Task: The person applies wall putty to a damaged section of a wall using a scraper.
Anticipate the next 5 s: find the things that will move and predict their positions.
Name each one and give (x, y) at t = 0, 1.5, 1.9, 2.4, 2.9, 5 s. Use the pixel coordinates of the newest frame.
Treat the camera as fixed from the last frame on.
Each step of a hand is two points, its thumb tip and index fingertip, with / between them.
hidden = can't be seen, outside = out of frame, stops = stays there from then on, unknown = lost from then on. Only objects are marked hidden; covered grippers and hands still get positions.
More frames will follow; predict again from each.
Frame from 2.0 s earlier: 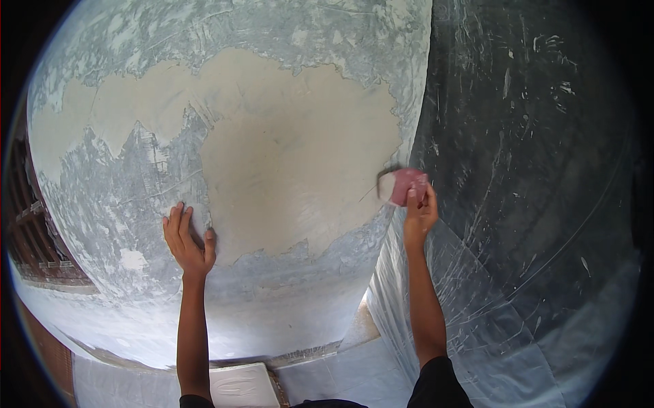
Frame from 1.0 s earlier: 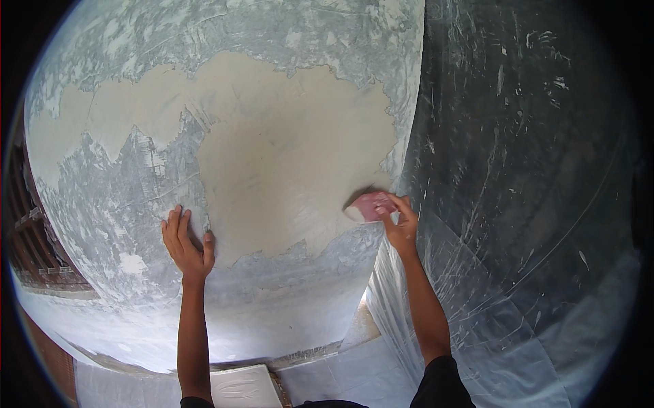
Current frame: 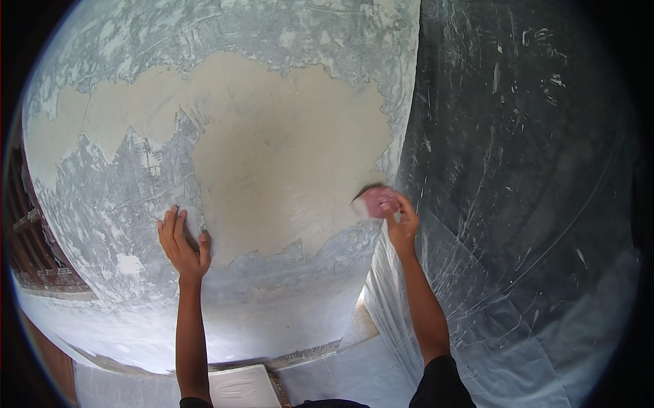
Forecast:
pink plastic putty scraper: (376, 202) (410, 203) (406, 207) (389, 214) (389, 215) (360, 223)
right hand: (380, 209)/(385, 195) (416, 209)/(425, 201) (409, 213)/(418, 204) (399, 216)/(406, 206) (397, 218)/(402, 207) (372, 229)/(378, 213)

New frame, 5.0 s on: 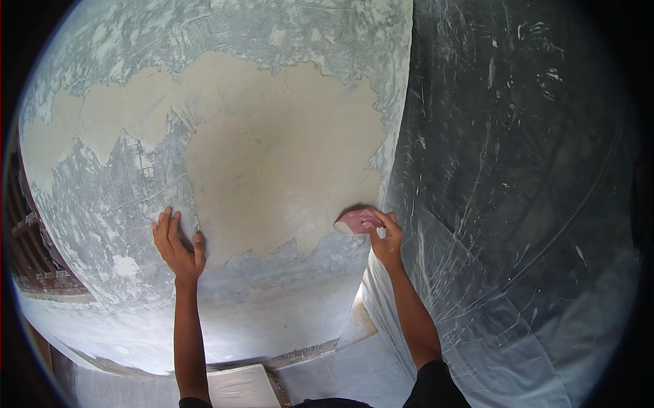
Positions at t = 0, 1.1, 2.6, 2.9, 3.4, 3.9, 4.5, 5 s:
pink plastic putty scraper: (357, 221) (396, 204) (393, 200) (397, 192) (402, 181) (409, 175) (391, 177) (384, 186)
right hand: (369, 227)/(374, 211) (405, 209)/(411, 200) (408, 200)/(411, 189) (406, 196)/(411, 184) (412, 184)/(415, 173) (413, 179)/(419, 169) (398, 182)/(408, 171) (401, 187)/(410, 176)

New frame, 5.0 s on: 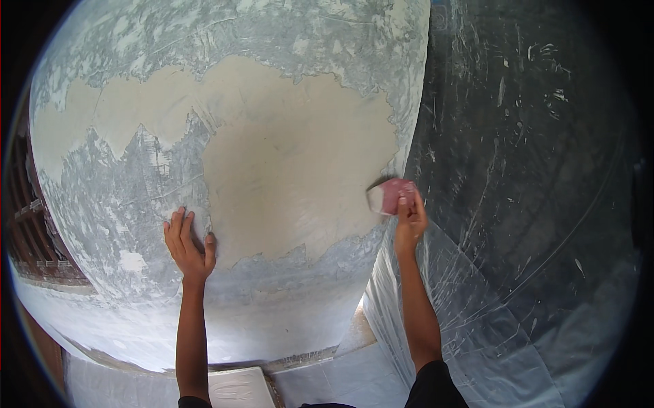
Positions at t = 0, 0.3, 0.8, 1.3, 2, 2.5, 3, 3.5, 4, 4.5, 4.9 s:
pink plastic putty scraper: (391, 196) (405, 194) (391, 203) (407, 205) (400, 218) (389, 227) (364, 234) (397, 218) (411, 219) (398, 217) (397, 215)
right hand: (409, 197)/(417, 187) (413, 198)/(422, 189) (396, 208)/(403, 196) (413, 212)/(422, 203) (404, 224)/(414, 216) (395, 232)/(403, 223) (377, 238)/(386, 227) (402, 224)/(411, 217) (417, 225)/(424, 219) (410, 222)/(414, 213) (404, 219)/(408, 210)

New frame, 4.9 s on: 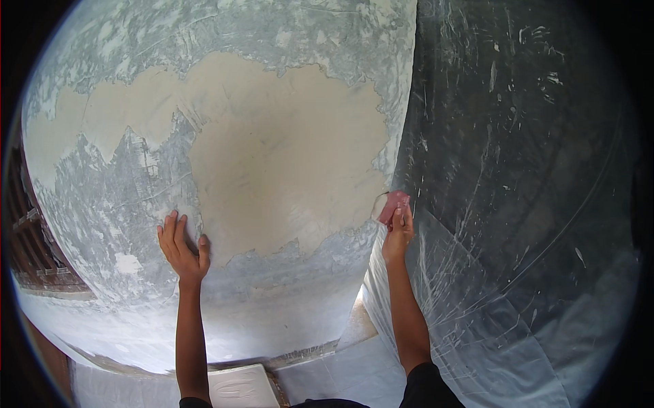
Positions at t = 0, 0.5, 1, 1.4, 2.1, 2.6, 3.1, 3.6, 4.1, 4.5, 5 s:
pink plastic putty scraper: (391, 207) (408, 200) (391, 208) (392, 208) (372, 221) (359, 223) (382, 213) (401, 214) (388, 219) (397, 217) (378, 225)
right hand: (399, 211)/(403, 202) (410, 205)/(417, 197) (402, 213)/(411, 204) (401, 213)/(408, 204) (383, 224)/(391, 212) (376, 224)/(384, 212) (382, 220)/(391, 208) (407, 221)/(414, 214) (397, 225)/(403, 217) (404, 224)/(411, 218) (386, 231)/(394, 221)

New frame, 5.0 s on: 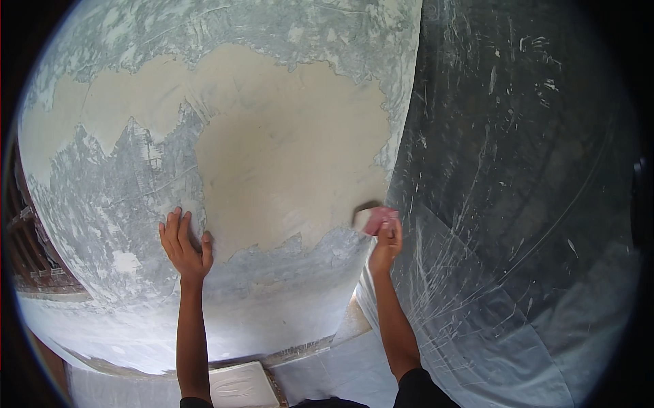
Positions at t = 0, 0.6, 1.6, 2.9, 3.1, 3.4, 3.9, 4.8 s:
pink plastic putty scraper: (376, 219) (367, 221) (390, 220) (383, 220) (364, 225) (372, 224) (398, 219) (397, 215)
right hand: (384, 225)/(391, 215) (374, 226)/(383, 215) (396, 226)/(403, 219) (389, 226)/(396, 218) (378, 229)/(386, 219) (385, 228)/(392, 219) (399, 226)/(405, 219) (400, 221)/(406, 212)

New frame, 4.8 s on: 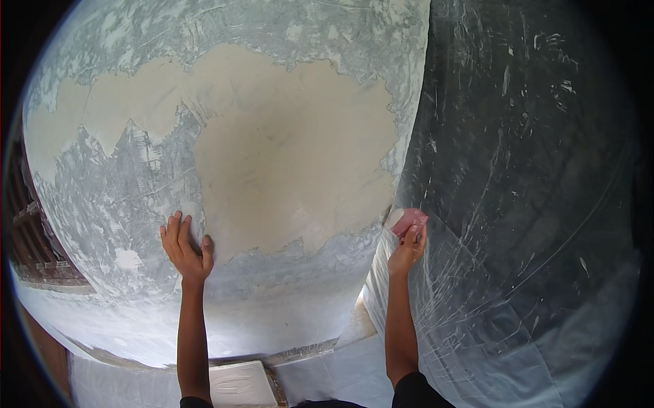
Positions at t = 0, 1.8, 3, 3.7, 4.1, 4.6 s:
pink plastic putty scraper: (407, 221) (392, 226) (381, 230) (393, 222) (406, 219) (420, 205)
right hand: (409, 228)/(417, 219) (404, 229)/(412, 220) (396, 232)/(403, 223) (401, 228)/(407, 220) (412, 225)/(418, 219) (422, 213)/(428, 207)

